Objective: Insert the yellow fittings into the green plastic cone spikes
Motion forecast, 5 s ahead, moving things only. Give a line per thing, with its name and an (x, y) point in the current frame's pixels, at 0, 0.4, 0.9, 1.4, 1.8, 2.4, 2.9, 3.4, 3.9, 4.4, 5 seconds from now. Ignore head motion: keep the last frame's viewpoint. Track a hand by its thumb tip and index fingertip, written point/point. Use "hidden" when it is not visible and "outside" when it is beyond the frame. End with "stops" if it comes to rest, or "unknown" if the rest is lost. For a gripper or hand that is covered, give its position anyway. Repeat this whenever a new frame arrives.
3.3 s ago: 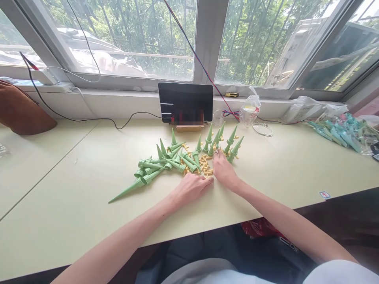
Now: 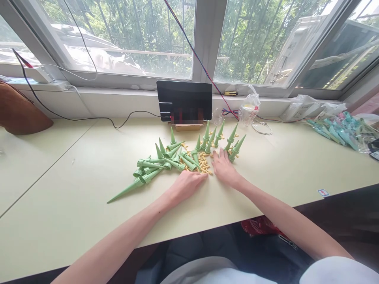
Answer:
green plastic cone spike: (188, 163) (188, 163) (188, 163) (188, 163) (188, 163) (188, 163) (188, 163) (190, 161) (193, 160) stops
left hand: (199, 179)/(204, 181) (199, 179)/(203, 182) (199, 178)/(205, 180) (199, 176)/(205, 178) (191, 177)/(203, 176) (185, 169)/(183, 168) (185, 168)/(184, 167) (188, 170)/(190, 165) (190, 174)/(192, 164) (189, 166)/(189, 166) (192, 168)/(196, 167)

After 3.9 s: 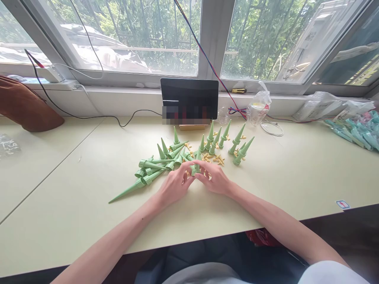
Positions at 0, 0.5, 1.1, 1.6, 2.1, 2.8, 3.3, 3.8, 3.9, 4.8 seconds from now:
green plastic cone spike: (197, 162) (198, 162) (200, 162) (188, 156) stops
left hand: (193, 176)/(195, 166) (192, 168)/(192, 168) (195, 170)/(200, 168) (189, 165)/(188, 163) (191, 165)/(188, 166) stops
right hand: (196, 175)/(192, 164) (198, 174)/(197, 163) (197, 178)/(194, 166) (204, 164)/(201, 163) (201, 170)/(199, 171) (200, 172)/(201, 172) (199, 173)/(201, 173) (199, 169)/(200, 172) (199, 169)/(200, 173) (200, 172)/(203, 176)

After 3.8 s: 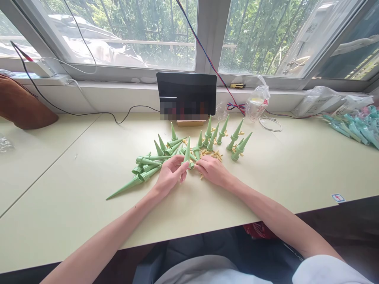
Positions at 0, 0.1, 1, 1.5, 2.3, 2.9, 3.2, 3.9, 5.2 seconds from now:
small yellow fitting: hidden hidden (197, 167) (197, 159) stops

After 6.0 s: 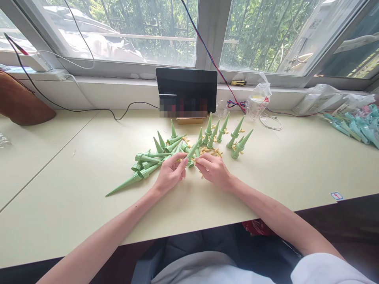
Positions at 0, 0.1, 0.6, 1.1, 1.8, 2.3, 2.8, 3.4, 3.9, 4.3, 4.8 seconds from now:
green plastic cone spike: (192, 152) (192, 152) (193, 157) (195, 156) (194, 159) (194, 160) stops
small yellow fitting: (195, 160) (195, 160) (195, 163) (194, 163) (194, 164) (193, 167) stops
left hand: (189, 160)/(189, 157) (189, 161)/(190, 157) (191, 163)/(194, 157) (190, 163)/(195, 158) (194, 169)/(197, 156) (196, 172)/(198, 157) (195, 172)/(195, 161) (195, 172)/(195, 161) (197, 171)/(195, 161) (197, 170)/(194, 160) (196, 171)/(193, 163)
right hand: (197, 164)/(195, 166) (198, 163)/(195, 166) (197, 164)/(197, 167) (195, 166)/(198, 171) (196, 164)/(199, 170) (196, 165)/(197, 171) (195, 166)/(196, 170) (195, 166)/(191, 157) (195, 165)/(193, 159) stops

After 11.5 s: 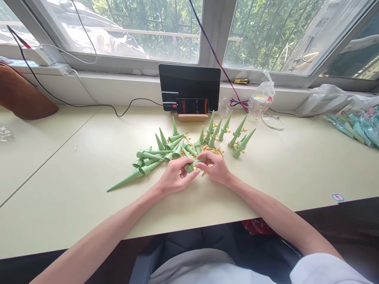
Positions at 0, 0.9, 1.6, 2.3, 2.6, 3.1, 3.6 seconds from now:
green plastic cone spike: (192, 165) (192, 163) (194, 158) (194, 152) (193, 152) (193, 152) (194, 155)
small yellow fitting: (195, 167) (196, 166) (197, 163) (196, 159) (196, 160) (197, 159) (199, 159)
left hand: (198, 171)/(198, 167) (198, 171)/(193, 164) (194, 160)/(193, 166) (194, 158)/(193, 161) (195, 160)/(194, 161) (195, 161)/(194, 164) (198, 169)/(196, 163)
right hand: (195, 166)/(198, 161) (197, 162)/(194, 157) (198, 161)/(197, 148) (195, 162)/(198, 165) (196, 161)/(198, 165) (198, 159)/(201, 167) (200, 157)/(205, 167)

